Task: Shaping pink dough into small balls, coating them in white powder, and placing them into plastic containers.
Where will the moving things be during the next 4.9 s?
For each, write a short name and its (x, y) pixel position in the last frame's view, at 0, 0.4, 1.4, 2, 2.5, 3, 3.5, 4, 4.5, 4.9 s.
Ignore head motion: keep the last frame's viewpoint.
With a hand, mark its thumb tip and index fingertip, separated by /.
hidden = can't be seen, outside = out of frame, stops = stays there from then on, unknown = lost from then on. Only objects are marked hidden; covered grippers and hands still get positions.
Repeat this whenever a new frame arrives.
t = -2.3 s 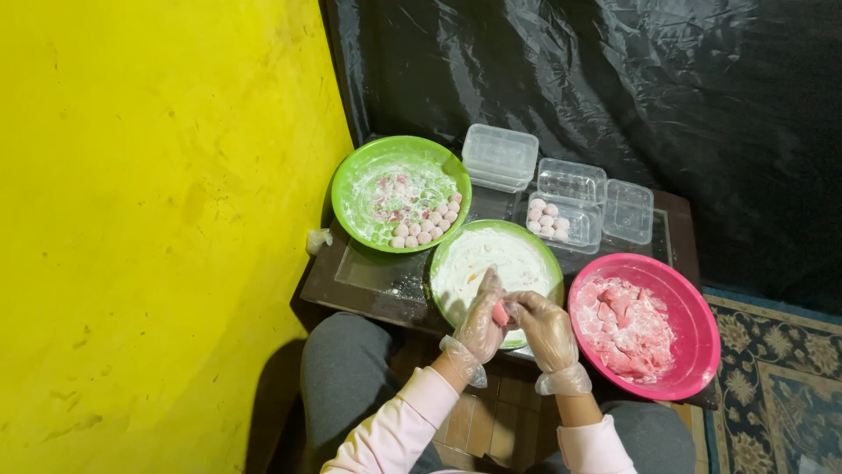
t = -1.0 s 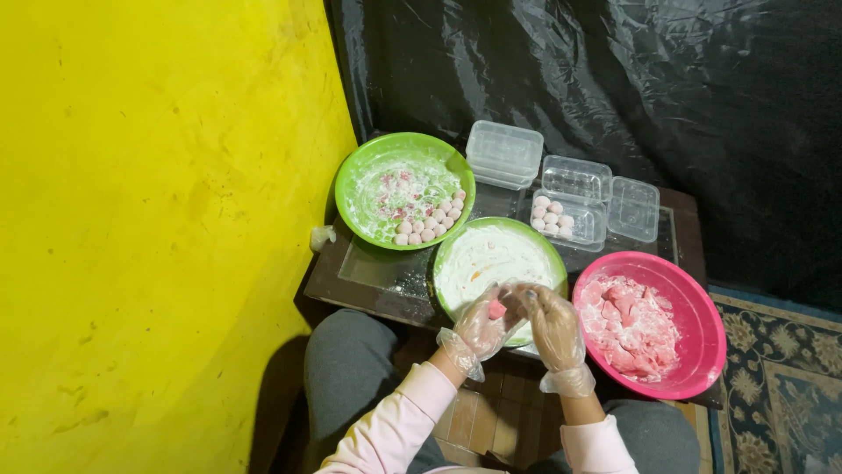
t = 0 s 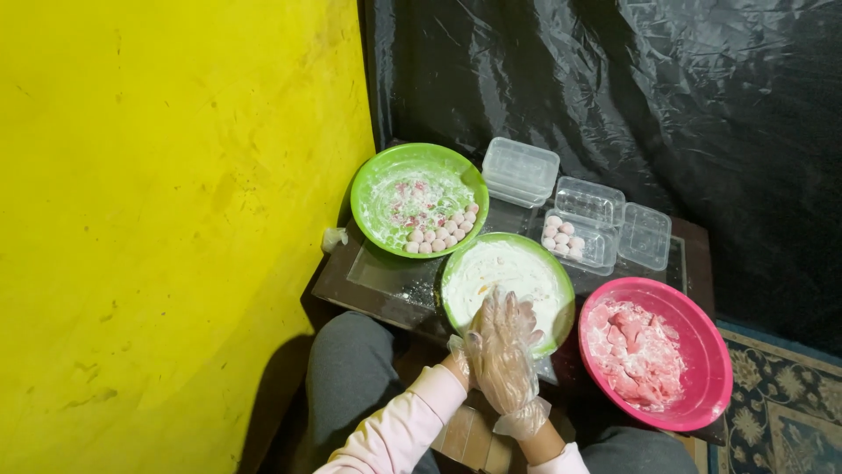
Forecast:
left hand: (493, 304)/(525, 298) (484, 298)/(521, 298) (467, 297)/(528, 289) (457, 326)/(472, 281) (450, 283)/(527, 284) (456, 295)/(502, 276) (452, 285)/(530, 284) (445, 303)/(485, 270) (455, 289)/(511, 271) (431, 277)/(496, 270)
right hand: (479, 329)/(486, 292) (493, 298)/(510, 268) (491, 296)/(515, 264) (460, 326)/(478, 283) (492, 300)/(513, 266) (450, 336)/(468, 286) (486, 288)/(509, 255) (460, 327)/(480, 284) (476, 292)/(497, 259) (490, 313)/(510, 282)

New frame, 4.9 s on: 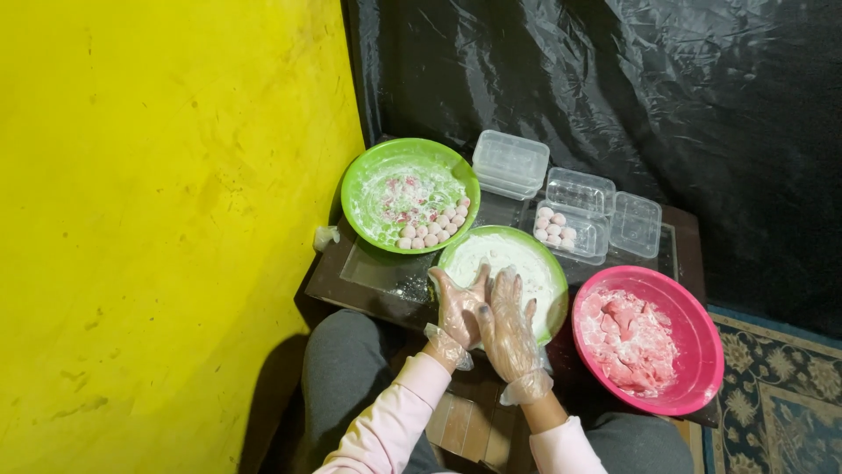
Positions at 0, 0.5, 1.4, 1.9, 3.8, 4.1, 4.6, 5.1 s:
small pink dough ball: hidden hidden hidden hidden hidden (481, 308) (486, 284) (478, 287)
left hand: (421, 271)/(486, 263) (435, 314)/(452, 273) (424, 277)/(476, 257) (440, 296)/(472, 263) (497, 300)/(506, 300) (484, 282)/(485, 296) (488, 282)/(492, 280) (466, 283)/(469, 273)
right hand: (480, 306)/(500, 274) (441, 316)/(460, 272) (455, 318)/(478, 278) (453, 290)/(476, 255) (505, 280)/(520, 263) (523, 290)/(526, 285) (473, 330)/(490, 312) (497, 319)/(497, 314)

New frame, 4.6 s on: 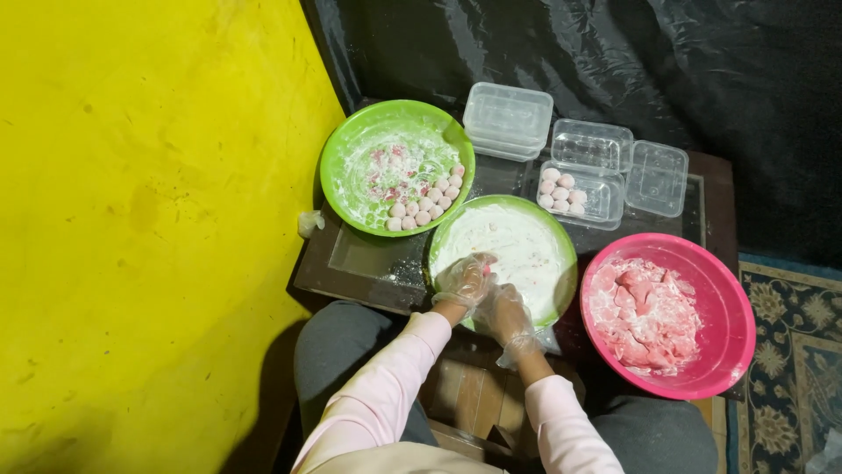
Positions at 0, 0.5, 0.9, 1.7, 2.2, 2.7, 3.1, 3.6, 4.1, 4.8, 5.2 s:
left hand: (490, 267)/(494, 263) (465, 268)/(468, 255) (440, 268)/(433, 245) (438, 271)/(425, 248) (437, 275)/(424, 246) (439, 277)/(425, 248) (440, 277)/(425, 248) (440, 278)/(423, 246) (441, 275)/(426, 250) (438, 274)/(424, 241) (439, 273)/(423, 238)
right hand: (478, 314)/(496, 292) (503, 301)/(503, 294) (496, 265)/(489, 254) (484, 284)/(484, 278) (485, 272)/(495, 259) (486, 257)/(490, 253) (473, 261)/(473, 245) (481, 253)/(493, 252) (492, 262)/(502, 263) (550, 210)/(549, 209) (589, 182)/(593, 174)

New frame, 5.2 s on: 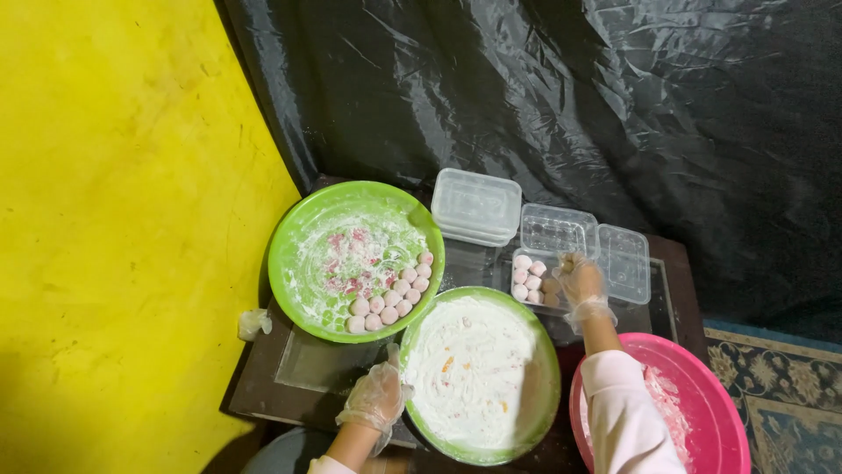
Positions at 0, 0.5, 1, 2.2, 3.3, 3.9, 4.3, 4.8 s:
left hand: (405, 387)/(386, 344) (405, 388)/(386, 344) (408, 388)/(391, 347) (511, 427)/(510, 398) (612, 367)/(663, 385) (638, 372)/(635, 389) (640, 382)/(633, 382) (627, 375)/(630, 390)
right hand: (560, 271)/(562, 262) (554, 273)/(556, 264) (560, 273)/(564, 268) (622, 401)/(635, 389) (671, 408)/(650, 395) (654, 408)/(657, 399) (639, 410)/(643, 398) (702, 418)/(696, 415)

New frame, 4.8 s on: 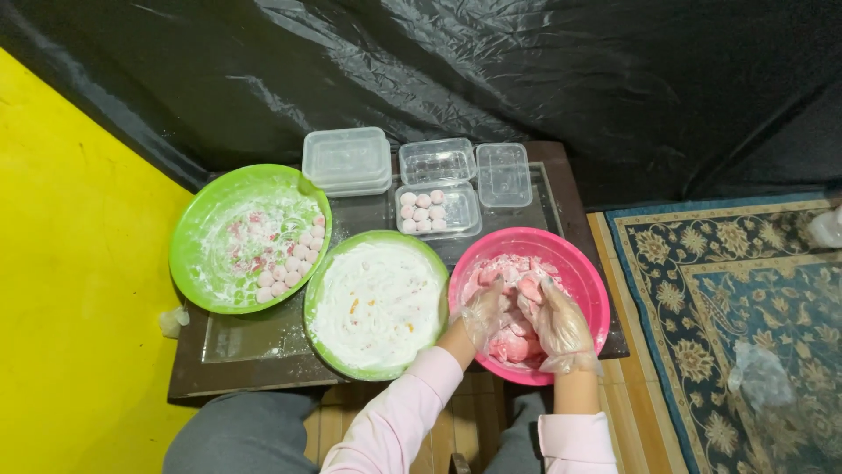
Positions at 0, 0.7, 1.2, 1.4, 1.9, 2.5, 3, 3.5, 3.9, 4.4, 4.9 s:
piece of pink dough: (529, 287) (509, 290) (476, 304) (464, 315) (437, 345) (400, 352) (399, 335) (401, 352) (401, 350) (370, 352) (388, 355)
left hand: (506, 272)/(514, 285) (512, 281)/(511, 289) (468, 322)/(473, 308) (459, 339)/(457, 331) (433, 361)/(437, 345) (395, 342)/(408, 325) (398, 348)/(397, 331) (392, 367)/(392, 352) (390, 378)/(398, 355) (381, 353)/(389, 331) (386, 363)/(382, 354)
right hand: (541, 282)/(536, 282) (509, 304)/(508, 268) (463, 320)/(480, 281) (448, 323)/(466, 292) (444, 312)/(443, 314) (393, 346)/(384, 332) (388, 358)/(402, 313) (406, 327)/(400, 326) (412, 318)/(404, 329) (393, 381)/(373, 354) (386, 358)/(395, 345)

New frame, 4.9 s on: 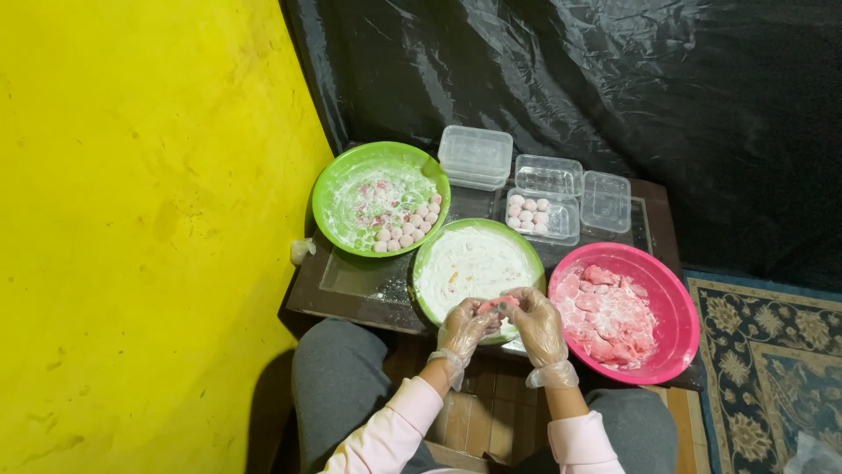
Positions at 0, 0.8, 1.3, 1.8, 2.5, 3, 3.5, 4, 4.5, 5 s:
left hand: (497, 310)/(490, 305) (496, 303)/(503, 292) (499, 305)/(507, 296) (509, 316)/(503, 314) (502, 310)/(511, 302) (494, 301)/(502, 300) (503, 314)/(500, 313) (498, 319)/(507, 311) (499, 308)/(499, 297) (502, 317)/(499, 311)
right hand: (501, 304)/(507, 297) (502, 303)/(500, 295) (503, 304)/(513, 286) (509, 302)/(512, 296) (510, 300)/(508, 285) (498, 314)/(513, 291) (519, 299)/(517, 296) (526, 291)/(515, 289) (521, 316)/(518, 290) (504, 299)/(506, 297)

